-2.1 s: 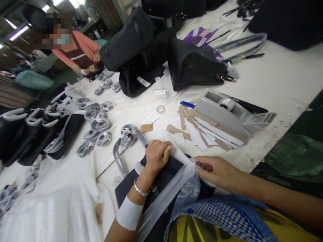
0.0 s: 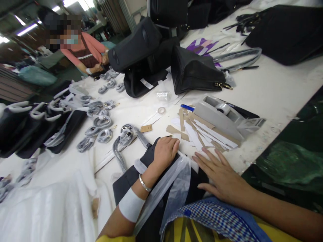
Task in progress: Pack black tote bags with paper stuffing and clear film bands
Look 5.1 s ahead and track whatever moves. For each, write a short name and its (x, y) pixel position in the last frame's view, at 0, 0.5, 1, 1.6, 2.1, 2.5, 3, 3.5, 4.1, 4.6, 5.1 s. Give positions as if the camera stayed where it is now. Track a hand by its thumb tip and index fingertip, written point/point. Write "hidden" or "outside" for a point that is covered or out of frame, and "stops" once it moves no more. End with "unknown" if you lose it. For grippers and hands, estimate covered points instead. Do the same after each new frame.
black tote bag with gold clasp: (159, 185) (163, 197) (159, 190) (158, 190) (159, 184) (158, 191) (161, 184) (162, 186) (163, 180) stops
white foam strip: hidden (106, 215) (106, 215) (106, 215) (106, 215) (106, 215) (106, 215) (106, 215) (106, 215) (104, 215) (102, 176)
clear film band: (160, 188) (160, 188) (150, 202) (149, 204) (148, 199) (143, 208) (146, 192) (155, 195) stops
left hand: (179, 142)/(178, 143) (174, 146)/(174, 136) (179, 203)/(168, 189) (168, 210)/(169, 201) (169, 220)/(169, 210) (162, 233)/(163, 217) (147, 207)/(149, 197) (163, 221)/(153, 204) (151, 241)/(148, 219) outside outside
right hand: (200, 184)/(193, 160) (196, 186)/(187, 170) (189, 180)/(174, 184) (183, 187)/(171, 191) (170, 183)/(162, 185) (165, 190)/(159, 188) (167, 193)/(161, 191) (175, 201)/(164, 192) (104, 199)/(108, 188) (109, 203)/(109, 193) (109, 207)/(110, 197)

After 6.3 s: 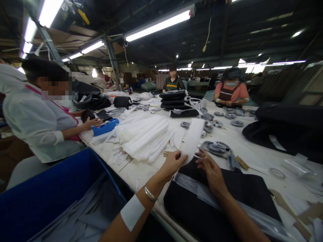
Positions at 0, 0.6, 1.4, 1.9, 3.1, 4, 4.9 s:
black tote bag with gold clasp: (222, 202) (222, 202) (217, 198) (216, 198) (217, 195) (223, 198) (221, 195)
white foam strip: (192, 141) (174, 143) (180, 145) (178, 144) (179, 166) (181, 174) (176, 174)
left hand: (190, 156)/(189, 156) (178, 156)/(178, 156) (184, 155)/(181, 156) (185, 153)/(181, 156) (175, 171)/(178, 170) (177, 188)/(176, 185) (168, 195)/(173, 194)
right hand: (205, 158)/(199, 151) (188, 162)/(181, 159) (186, 167)/(185, 159) (188, 161)/(188, 159) (184, 159)/(180, 161) (184, 170)/(185, 175) (185, 165)/(178, 165)

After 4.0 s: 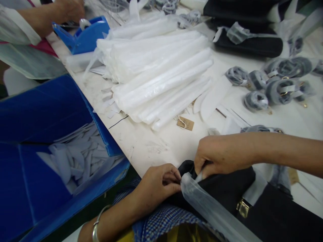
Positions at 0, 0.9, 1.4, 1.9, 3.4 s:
black tote bag with gold clasp: (237, 208) (239, 209) (236, 202) (239, 206) (227, 219)
white foam strip: (197, 177) (188, 172) (189, 169) (189, 176) hidden
left hand: (183, 189)/(182, 182) (166, 195)/(174, 193) (165, 199)/(172, 197) (153, 192)/(155, 199) (191, 180)/(192, 158)
right hand: (206, 175)/(204, 182) (212, 167)/(197, 152) (214, 164)/(214, 155) (220, 168)/(223, 161) outside

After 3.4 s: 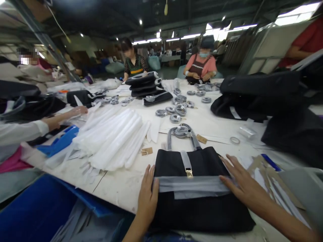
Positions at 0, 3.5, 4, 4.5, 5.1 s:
black tote bag with gold clasp: (194, 190) (198, 164) (195, 158) (172, 96) (162, 111)
white foam strip: hidden hidden (152, 154) (141, 94) hidden
clear film band: (193, 186) (193, 186) (197, 154) (172, 91) (162, 111)
left hand: (156, 179)/(154, 167) (162, 135)/(161, 136) (157, 158)/(159, 150) (146, 100)/(145, 96) (161, 126)/(163, 120)

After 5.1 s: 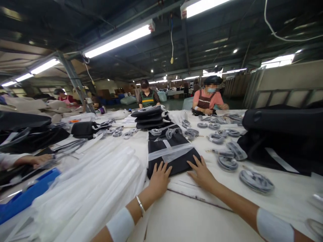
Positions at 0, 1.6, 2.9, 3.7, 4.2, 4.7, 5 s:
black tote bag with gold clasp: (171, 153) (163, 152) stops
clear film band: (171, 153) (163, 148) stops

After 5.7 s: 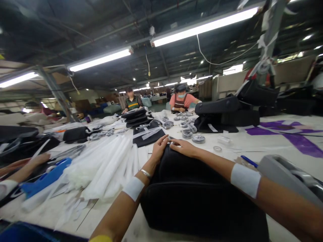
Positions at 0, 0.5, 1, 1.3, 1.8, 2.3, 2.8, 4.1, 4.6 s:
black tote bag with zipper: (197, 195) (189, 196) (193, 195) (192, 194) (190, 192) (194, 197) (185, 194) (181, 201) (188, 207)
left hand: (167, 138)/(168, 136) (149, 168)/(149, 164) (154, 183)/(151, 173) (154, 185)/(151, 174) (150, 187)/(149, 178) (150, 187)/(166, 181) (151, 200)/(167, 188) (167, 218)/(166, 192) (163, 225)/(161, 199)
right hand: (170, 147)/(169, 142) (171, 147)/(174, 150) (161, 160)/(169, 153) (154, 163)/(165, 160) (154, 159)/(161, 160) (153, 146)/(160, 149) (152, 151)/(160, 154) (158, 179)/(164, 176) (157, 179)/(164, 178)

